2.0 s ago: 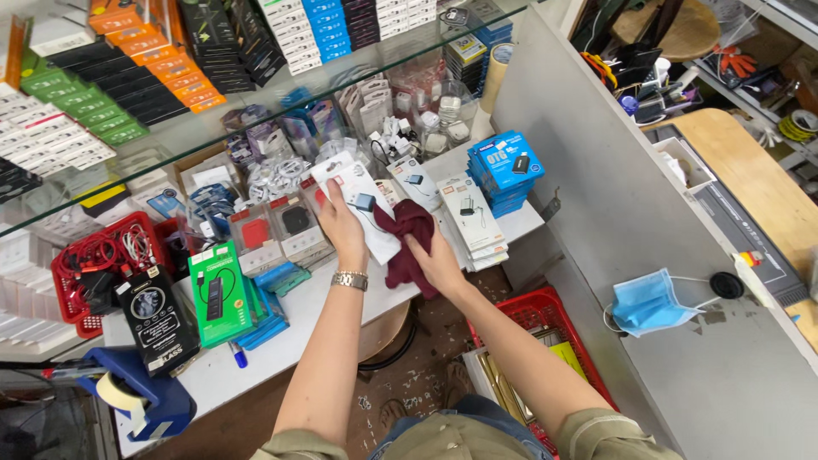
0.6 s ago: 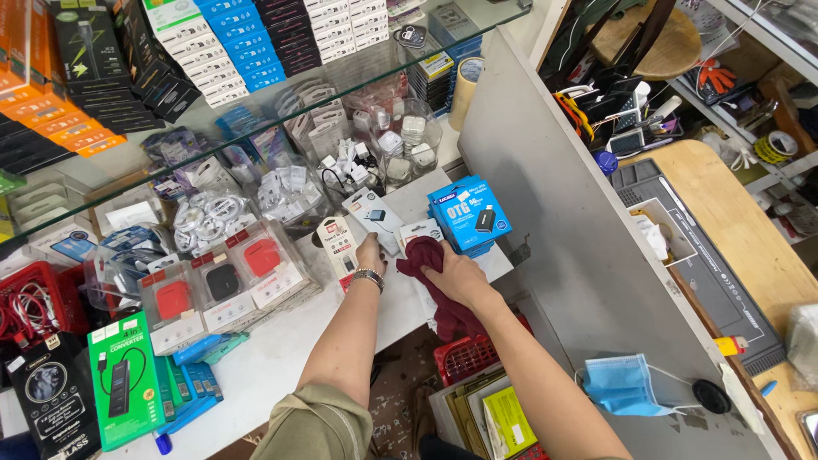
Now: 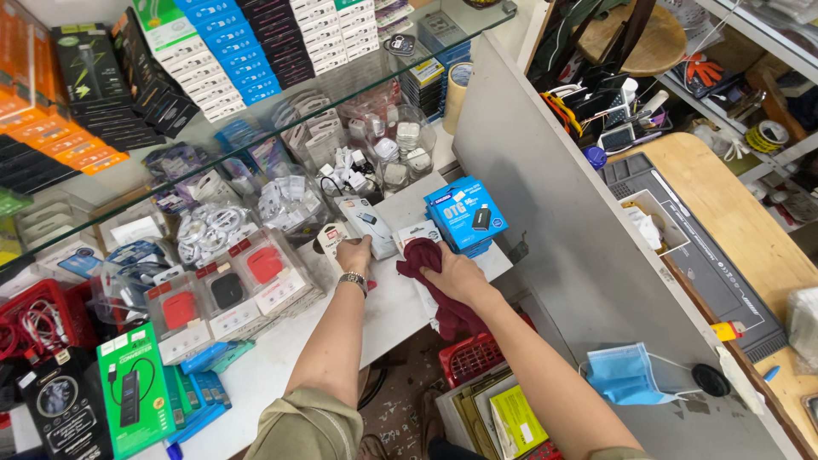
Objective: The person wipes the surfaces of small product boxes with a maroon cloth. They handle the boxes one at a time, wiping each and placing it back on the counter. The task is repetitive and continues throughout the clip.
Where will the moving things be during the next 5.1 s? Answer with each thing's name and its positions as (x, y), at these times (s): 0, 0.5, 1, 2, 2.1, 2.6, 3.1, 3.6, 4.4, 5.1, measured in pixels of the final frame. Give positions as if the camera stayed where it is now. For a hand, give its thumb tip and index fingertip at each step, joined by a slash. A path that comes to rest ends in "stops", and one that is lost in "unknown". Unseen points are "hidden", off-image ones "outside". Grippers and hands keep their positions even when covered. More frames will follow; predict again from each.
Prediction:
maroon cloth: (427, 271) (393, 296) (331, 306) (355, 276) (317, 293) (318, 283) (309, 283) (314, 279) (304, 301) (343, 262)
white adapter box: (367, 225) (355, 266) (303, 322) (307, 335) (295, 343) (290, 332) (287, 346) (286, 337) (296, 345) (303, 351)
left hand: (370, 237)/(365, 242) (357, 291)/(356, 286) (318, 337)/(310, 306) (303, 360)/(281, 314) (303, 358)/(287, 313) (295, 358)/(281, 313) (292, 361)/(287, 318) (294, 360)/(285, 313) (258, 299)/(283, 285) (243, 314)/(307, 289)
right hand: (423, 272)/(444, 244) (380, 271)/(393, 248) (319, 304)/(339, 264) (345, 269)/(343, 251) (311, 295)/(323, 260) (311, 286)/(314, 260) (291, 295)/(303, 264) (306, 293)/(312, 261) (299, 304)/(291, 289) (325, 257)/(335, 251)

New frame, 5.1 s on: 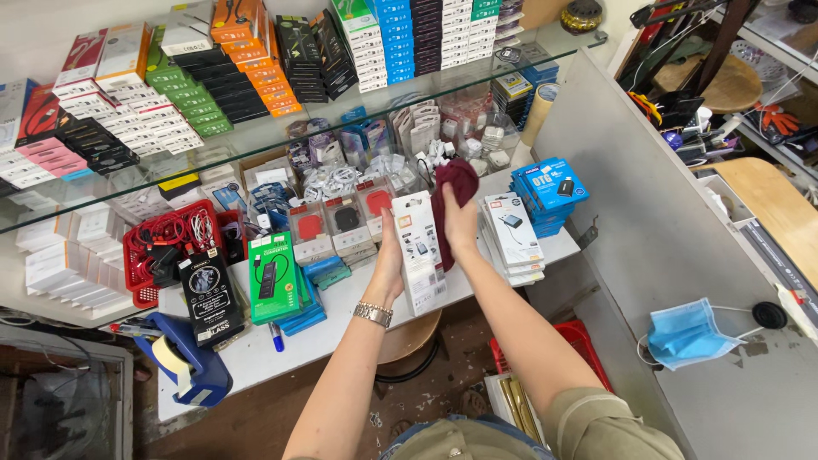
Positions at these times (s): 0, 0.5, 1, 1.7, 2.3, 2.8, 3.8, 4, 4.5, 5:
maroon cloth: (454, 194) (402, 236) (431, 245) (454, 201) (450, 210) (406, 248) (427, 214) (456, 221) (429, 242) (456, 217)
white adapter box: (419, 250) (373, 209) (392, 222) (414, 246) (403, 242) (372, 200) (383, 227) (391, 223) (399, 228) (418, 224)
left hand: (382, 212)/(421, 214) (340, 195)/(370, 185) (355, 205)/(358, 204) (400, 221)/(415, 223) (379, 217)/(406, 220) (345, 183)/(379, 180) (352, 232)/(374, 214) (348, 217)/(374, 200) (383, 208)/(390, 210) (408, 228)/(396, 213)
right hand: (446, 183)/(445, 190) (404, 257)/(410, 237) (419, 246)/(424, 234) (453, 201)/(445, 199) (456, 200)/(452, 211) (406, 269)/(417, 243) (421, 218)/(437, 202) (457, 204)/(451, 205) (423, 221)/(416, 218) (461, 193)/(443, 194)

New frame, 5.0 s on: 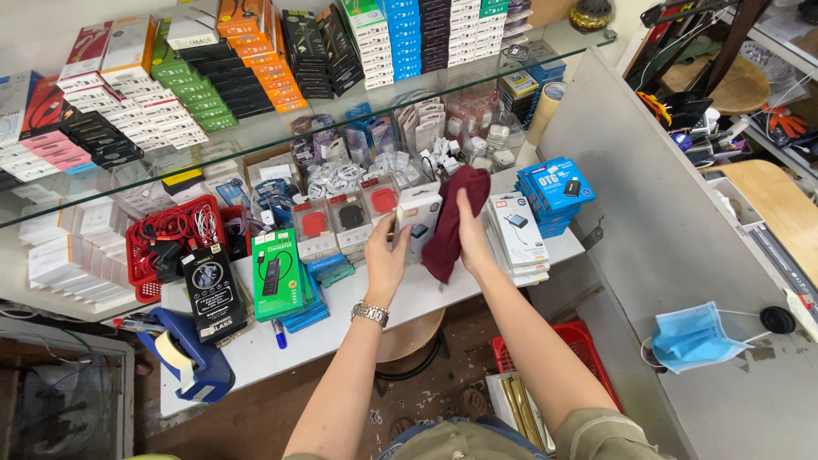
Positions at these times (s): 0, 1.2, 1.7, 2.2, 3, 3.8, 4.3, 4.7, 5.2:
maroon cloth: (455, 215) (435, 200) (428, 198) (431, 234) (539, 258) (441, 230) (441, 219) (438, 226) (413, 236)
white adapter box: (418, 222) (419, 223) (410, 219) (394, 214) (487, 217) (515, 223) stops
clear box with red earbud case: (382, 202) (382, 202) (382, 202) (382, 202) (382, 202) (382, 202) (414, 209) (402, 227) (382, 235)
left hand: (407, 226)/(395, 211) (410, 239)/(411, 222) (416, 233)/(412, 222) (385, 211)/(384, 200) (472, 206)/(456, 200) (416, 220)/(352, 204) (419, 241)/(373, 219) (366, 212)/(391, 205) (351, 219)/(384, 206)
right hand: (461, 190)/(442, 191) (437, 204)/(441, 187) (425, 204)/(431, 191) (424, 228)/(421, 228) (538, 226)/(531, 232) (446, 204)/(438, 212) (431, 213)/(429, 206) (435, 216)/(437, 215) (415, 239)/(420, 226)

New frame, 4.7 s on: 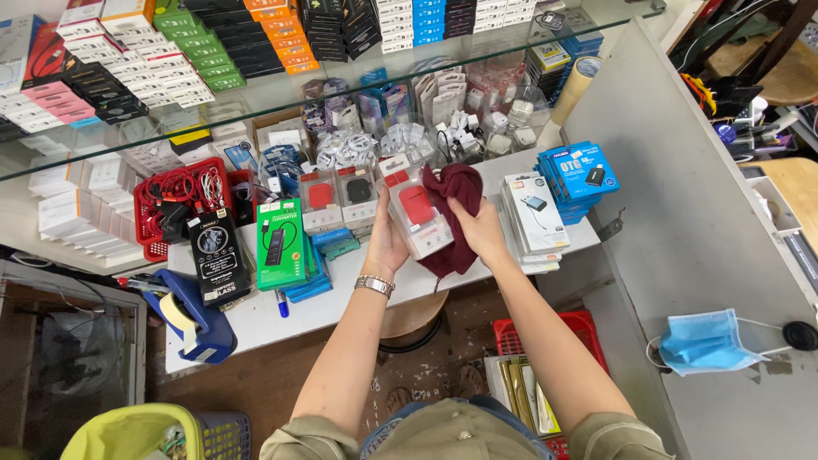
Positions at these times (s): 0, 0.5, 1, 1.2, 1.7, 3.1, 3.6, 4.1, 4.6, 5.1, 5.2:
maroon cloth: (455, 211) (428, 218) (412, 198) (433, 192) (442, 196) (418, 201) (456, 196) (450, 192) (430, 232) (433, 176) (458, 176)
clear box with red earbud case: (417, 208) (396, 214) (409, 230) (412, 227) (419, 221) (409, 226) (418, 217) (419, 200) (395, 195) (418, 229) (426, 225)
left hand: (381, 190)/(408, 184) (365, 197)/(401, 185) (387, 203)/(406, 194) (385, 206)/(406, 201) (421, 215)/(388, 180) (383, 198)/(399, 192) (402, 195)/(387, 189) (413, 196)/(393, 182) (353, 173)/(391, 169) (391, 188)/(420, 191) (394, 190)/(428, 196)
right hand: (453, 200)/(455, 199) (430, 223)/(436, 208) (410, 217)/(426, 192) (431, 199)/(445, 184) (434, 200)/(429, 192) (417, 211)/(434, 180) (450, 184)/(440, 185) (439, 190)/(434, 181) (424, 253)/(435, 224) (426, 193)/(444, 172) (449, 182)/(455, 178)

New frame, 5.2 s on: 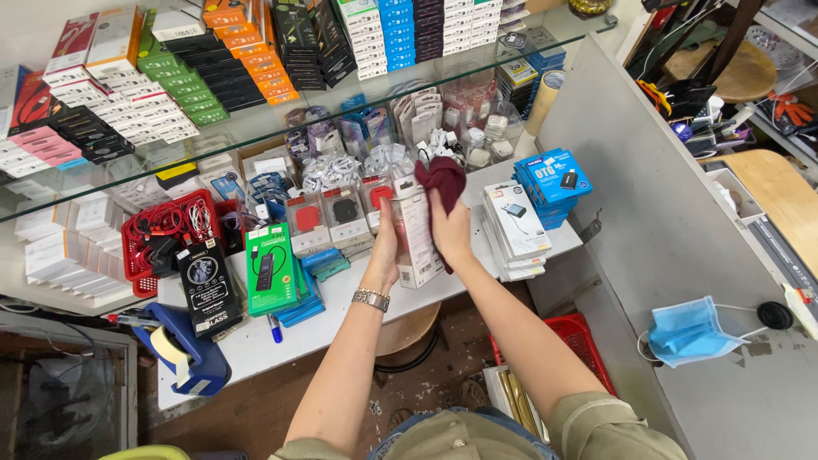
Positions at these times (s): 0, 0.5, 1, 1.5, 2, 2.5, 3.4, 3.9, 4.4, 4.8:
maroon cloth: (442, 183) (438, 197) (442, 205) (430, 233) (433, 221) (459, 223) (426, 229) (455, 229) (458, 251) (448, 210)
clear box with red earbud case: (414, 231) (419, 229) (414, 228) (392, 208) (381, 197) (412, 260) (391, 274) (391, 274) (400, 269) (427, 226)
left hand: (381, 200)/(416, 204) (421, 213)/(415, 193) (419, 201)/(401, 203) (368, 170)/(361, 191) (387, 189)/(367, 193) (402, 239)/(414, 247) (412, 196)/(413, 207) (396, 221)/(390, 224) (421, 292)/(373, 256) (444, 245)/(405, 210)
right hand: (434, 189)/(440, 186) (434, 195)/(427, 192) (438, 188)/(430, 192) (427, 234)/(424, 233) (418, 234)/(422, 219) (468, 197)/(451, 202) (429, 216)/(438, 198) (481, 184)/(474, 183) (471, 221)/(467, 210) (436, 207)/(448, 189)

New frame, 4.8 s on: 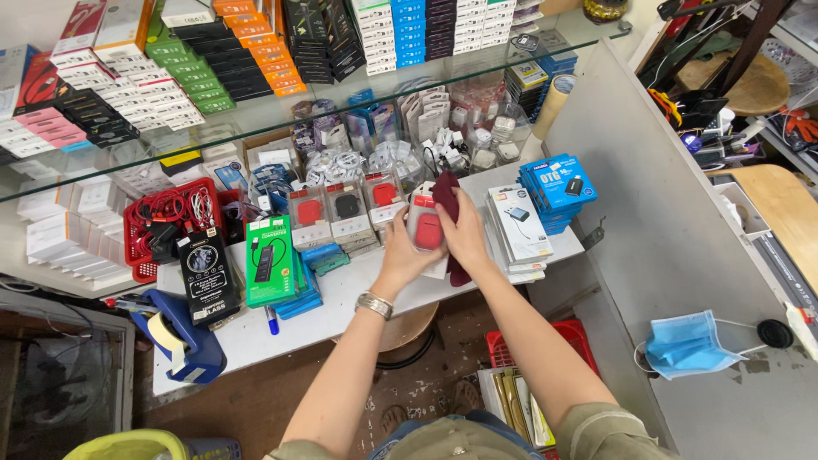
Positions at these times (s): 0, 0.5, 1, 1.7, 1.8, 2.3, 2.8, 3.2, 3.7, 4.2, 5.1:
maroon cloth: (449, 211) (442, 196) (423, 210) (423, 221) (420, 218) (430, 205) (405, 211) (415, 222) (428, 208) (395, 207) (433, 232)
clear box with red earbud case: (427, 226) (403, 222) (390, 214) (399, 215) (401, 211) (385, 212) (381, 215) (392, 223) (399, 220) (368, 209) (393, 214)
left hand: (444, 246)/(405, 209) (415, 217)/(401, 203) (399, 222)/(386, 204) (403, 223)/(400, 201) (406, 222)/(401, 200) (390, 218)/(381, 199) (394, 220)/(381, 202) (407, 221)/(393, 209) (387, 200)/(382, 190) (361, 203)/(370, 200) (360, 195)/(364, 191)
right hand: (437, 207)/(450, 189) (415, 208)/(421, 192) (429, 187)/(424, 176) (423, 197)/(422, 180) (425, 190)/(426, 174) (427, 184)/(429, 170) (402, 223)/(395, 199) (419, 217)/(418, 197) (420, 187)/(417, 177) (391, 218)/(396, 200) (431, 179)/(427, 174)

